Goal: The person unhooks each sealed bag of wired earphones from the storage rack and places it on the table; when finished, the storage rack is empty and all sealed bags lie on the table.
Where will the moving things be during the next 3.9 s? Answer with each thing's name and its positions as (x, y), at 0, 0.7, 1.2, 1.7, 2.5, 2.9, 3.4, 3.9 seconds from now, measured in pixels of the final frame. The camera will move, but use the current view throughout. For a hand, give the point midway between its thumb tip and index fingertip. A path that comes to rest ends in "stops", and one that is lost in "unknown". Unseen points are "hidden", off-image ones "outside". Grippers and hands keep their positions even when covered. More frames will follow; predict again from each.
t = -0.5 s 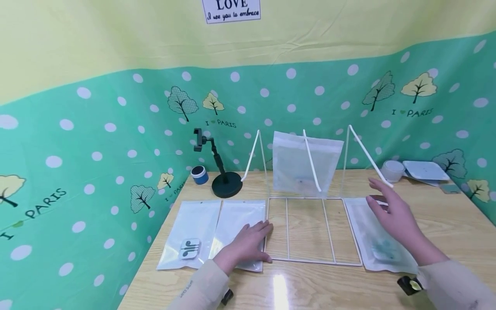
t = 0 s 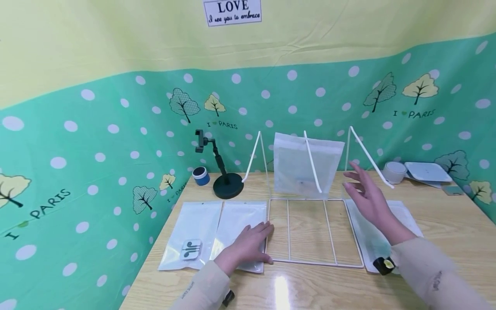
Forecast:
white translucent sealed bag of earphones: (307, 166) (307, 166) (306, 166) (308, 169) (311, 180) (316, 191) (320, 206) (324, 221)
right hand: (347, 173) (332, 167) (330, 165) (334, 165) (340, 172) (344, 181) (352, 194) (359, 207)

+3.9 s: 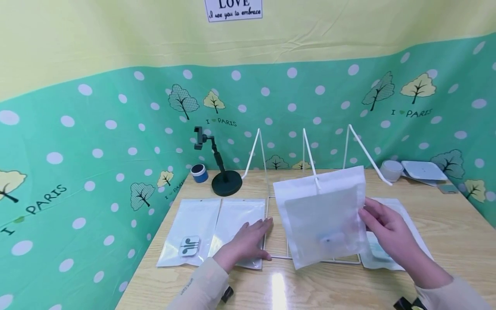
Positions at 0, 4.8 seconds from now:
white translucent sealed bag of earphones: (323, 218) (446, 237)
right hand: (358, 204) (443, 206)

